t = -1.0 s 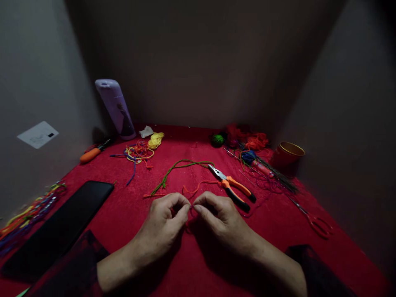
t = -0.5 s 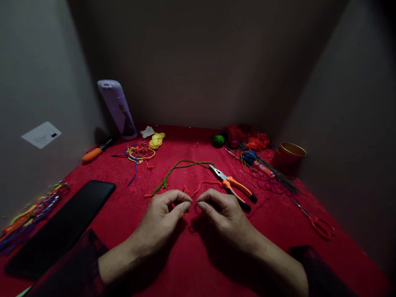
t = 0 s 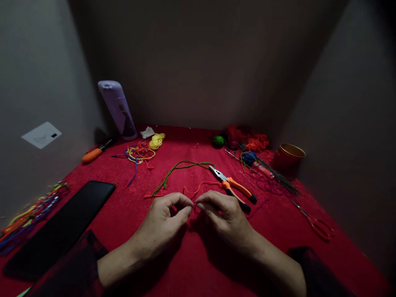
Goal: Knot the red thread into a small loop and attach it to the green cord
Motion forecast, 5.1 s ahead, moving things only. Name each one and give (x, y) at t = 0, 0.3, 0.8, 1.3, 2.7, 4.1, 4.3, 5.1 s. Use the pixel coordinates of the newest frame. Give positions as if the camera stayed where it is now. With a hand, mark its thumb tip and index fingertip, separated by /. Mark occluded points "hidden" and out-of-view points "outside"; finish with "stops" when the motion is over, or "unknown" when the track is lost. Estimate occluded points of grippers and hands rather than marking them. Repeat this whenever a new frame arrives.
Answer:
left hand: (195, 209)/(195, 211) (196, 208)/(195, 212) (195, 206)/(195, 212) (196, 207)/(195, 212) (171, 180)/(169, 177) (159, 173)/(159, 176) (161, 174)/(161, 176) (168, 186)/(172, 188)
right hand: (201, 205)/(196, 209) (200, 205)/(195, 208) (200, 205)/(195, 210) (200, 206)/(195, 211) (205, 220)/(205, 225) (198, 233)/(193, 237) (201, 219)/(194, 218) (218, 187)/(224, 185)

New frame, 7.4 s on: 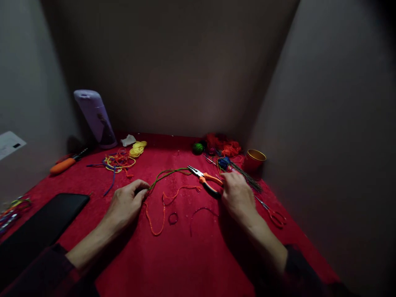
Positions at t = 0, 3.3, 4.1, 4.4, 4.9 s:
orange-red yarn strand: (165, 211) (165, 211) (173, 204) (181, 191) (173, 174)
left hand: (148, 189)/(151, 189) (164, 177)/(163, 176) (170, 192)/(170, 199) (181, 188)/(178, 197) (149, 157)/(156, 165)

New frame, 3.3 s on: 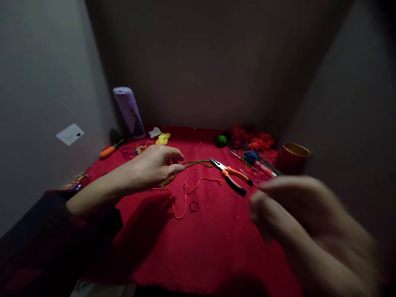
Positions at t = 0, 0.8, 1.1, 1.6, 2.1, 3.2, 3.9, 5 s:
orange-red yarn strand: (185, 200) (194, 191) (202, 180) (195, 163) (196, 170) (187, 167) (188, 162) (188, 164)
left hand: (186, 165)/(185, 165) (191, 182)/(191, 188) (202, 178)/(199, 186) (172, 145)/(179, 152) (167, 146)/(173, 146) (165, 147)/(161, 142) (157, 147)/(159, 142) (163, 146)/(160, 153)

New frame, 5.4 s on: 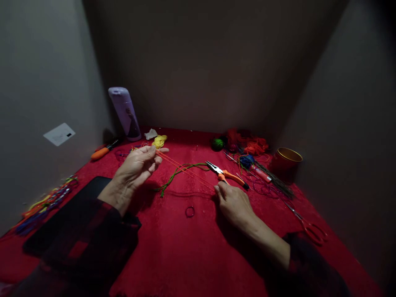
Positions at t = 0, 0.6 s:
orange-red yarn strand: (184, 169) (203, 189)
left hand: (160, 148)/(160, 152) (204, 177)/(202, 185)
right hand: (217, 188)/(218, 196) (214, 185)/(201, 169)

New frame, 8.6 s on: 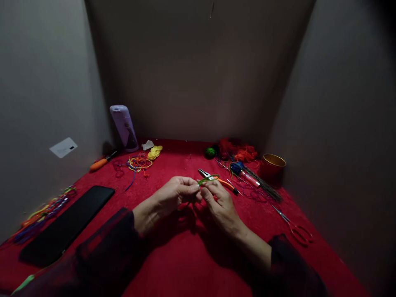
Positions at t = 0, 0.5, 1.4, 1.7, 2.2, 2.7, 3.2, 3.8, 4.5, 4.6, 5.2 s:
orange-red yarn strand: (201, 202) (210, 200) stops
green cord: (204, 181) (208, 189) (213, 188) (215, 188) (216, 188) (217, 189) (216, 189) (215, 193) (216, 195) (216, 196) (215, 212)
left hand: (201, 186)/(199, 194) (202, 197)/(199, 204) (197, 206)/(192, 212) (192, 208)/(191, 213) (191, 208)/(190, 213) (190, 209)/(190, 214) (188, 210)/(190, 214) (194, 209)/(193, 214) (190, 214)/(196, 215) (190, 214)/(196, 215) (188, 236)/(192, 241)
right hand: (203, 188)/(197, 196) (218, 176)/(212, 179) (236, 166)/(233, 167) (239, 165)/(238, 166) (245, 164)/(244, 164) (246, 164)/(247, 166) (248, 164)/(248, 166) (252, 162)/(250, 169) (253, 160)/(249, 168) (253, 160)/(249, 168) (239, 162)/(238, 173)

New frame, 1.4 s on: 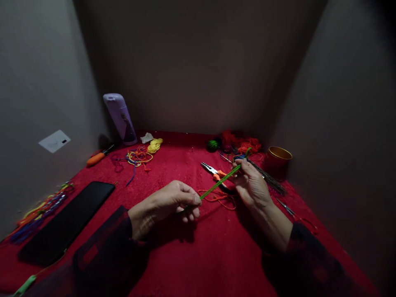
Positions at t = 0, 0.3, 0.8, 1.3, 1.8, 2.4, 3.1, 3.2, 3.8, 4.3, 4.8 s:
green cord: (219, 183) (221, 183) (222, 183) (222, 184) (222, 184) (221, 188) (221, 190) (222, 191) (222, 208) (194, 239) (194, 235)
left hand: (203, 202)/(198, 208) (197, 204)/(197, 209) (197, 204)/(196, 209) (196, 205)/(196, 210) (193, 207)/(196, 210) (200, 205)/(199, 210) (195, 210)/(202, 211) (196, 210)/(201, 211) (195, 233)/(199, 238) (199, 189)/(201, 196) (196, 186)/(196, 194)
right hand: (243, 160)/(240, 160) (246, 158)/(245, 160) (252, 158)/(251, 158) (253, 157)/(254, 159) (255, 157)/(255, 159) (259, 155)/(258, 162) (260, 154)/(257, 162) (261, 154)/(256, 161) (247, 156)/(246, 167) (197, 197)/(197, 209) (201, 191)/(201, 200)

